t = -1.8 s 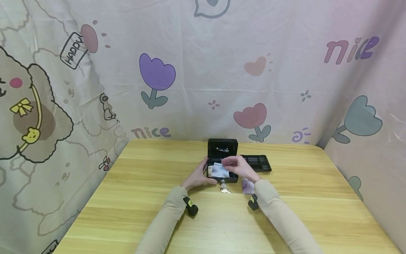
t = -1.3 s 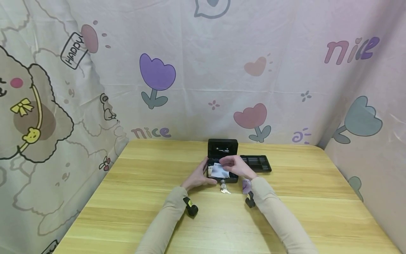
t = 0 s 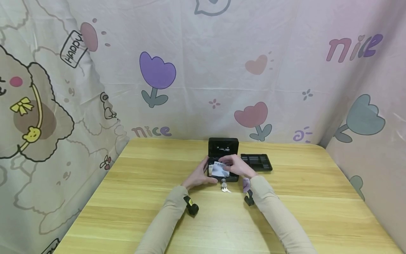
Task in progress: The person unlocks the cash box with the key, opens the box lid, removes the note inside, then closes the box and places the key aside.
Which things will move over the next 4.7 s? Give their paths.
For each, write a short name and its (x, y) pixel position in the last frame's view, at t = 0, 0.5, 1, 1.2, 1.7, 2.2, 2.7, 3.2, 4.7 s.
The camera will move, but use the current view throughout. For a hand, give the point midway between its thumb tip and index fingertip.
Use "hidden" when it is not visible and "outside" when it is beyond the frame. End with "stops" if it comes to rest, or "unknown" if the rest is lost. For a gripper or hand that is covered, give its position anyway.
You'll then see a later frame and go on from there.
pale blue folded banknote: (221, 169) (221, 170) (221, 169) (221, 170) (220, 169) (220, 167) (222, 164) (225, 165) (256, 174)
right hand: (217, 166) (216, 164) (216, 164) (216, 164) (216, 164) (217, 161) (218, 156) (222, 157) (253, 165)

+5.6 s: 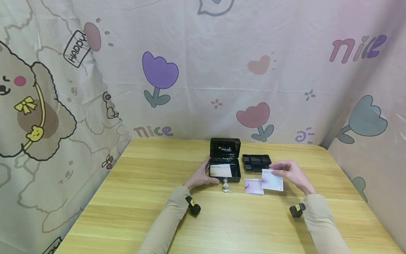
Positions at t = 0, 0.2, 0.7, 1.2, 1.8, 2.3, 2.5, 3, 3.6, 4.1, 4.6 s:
pale blue folded banknote: (272, 180) (275, 182) (276, 185) (275, 186) stops
right hand: (269, 171) (271, 173) (271, 176) (270, 179) (269, 180) (269, 179) (269, 179) (269, 178) (265, 174) (257, 173) (245, 172)

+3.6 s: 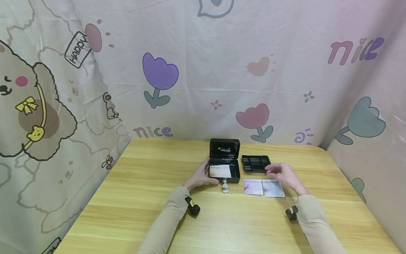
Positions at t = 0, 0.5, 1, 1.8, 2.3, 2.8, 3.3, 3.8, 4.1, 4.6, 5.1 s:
right hand: (264, 174) (256, 174) (245, 173) (223, 172) (214, 171) stops

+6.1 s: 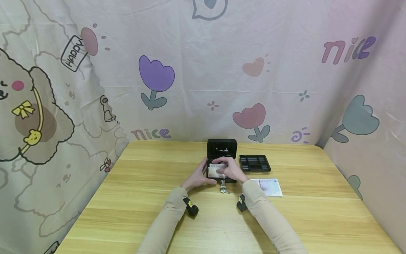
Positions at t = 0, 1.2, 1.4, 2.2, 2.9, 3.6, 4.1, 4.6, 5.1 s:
orange-beige folded banknote: (217, 171) (217, 170) (217, 169) (224, 161) (245, 161) (271, 168) (285, 173) (289, 179) (292, 183)
right hand: (211, 168) (210, 167) (211, 164) (220, 154) (240, 154) (267, 160) (280, 166) (284, 172) (287, 176)

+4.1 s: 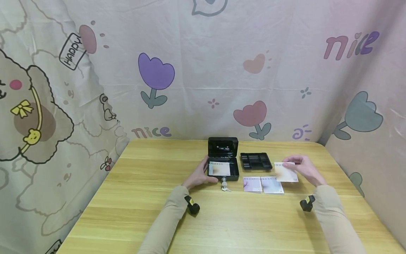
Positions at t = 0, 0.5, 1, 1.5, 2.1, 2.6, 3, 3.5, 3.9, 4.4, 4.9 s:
orange-beige folded banknote: (286, 171) (291, 177) (294, 181) (293, 183) stops
right hand: (281, 164) (285, 170) (288, 174) (288, 177) (288, 180) (287, 180) (286, 181) (286, 180) (283, 174) (273, 167) (253, 167)

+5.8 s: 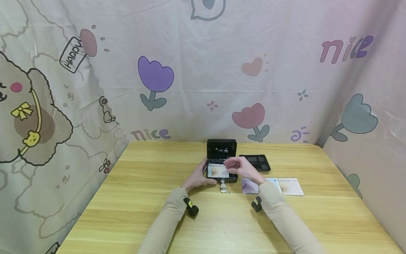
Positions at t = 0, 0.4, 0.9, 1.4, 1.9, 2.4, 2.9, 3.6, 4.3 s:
right hand: (222, 168) (217, 169) (213, 169) (212, 170) (212, 171) (213, 172) (212, 171) (214, 167) (215, 167)

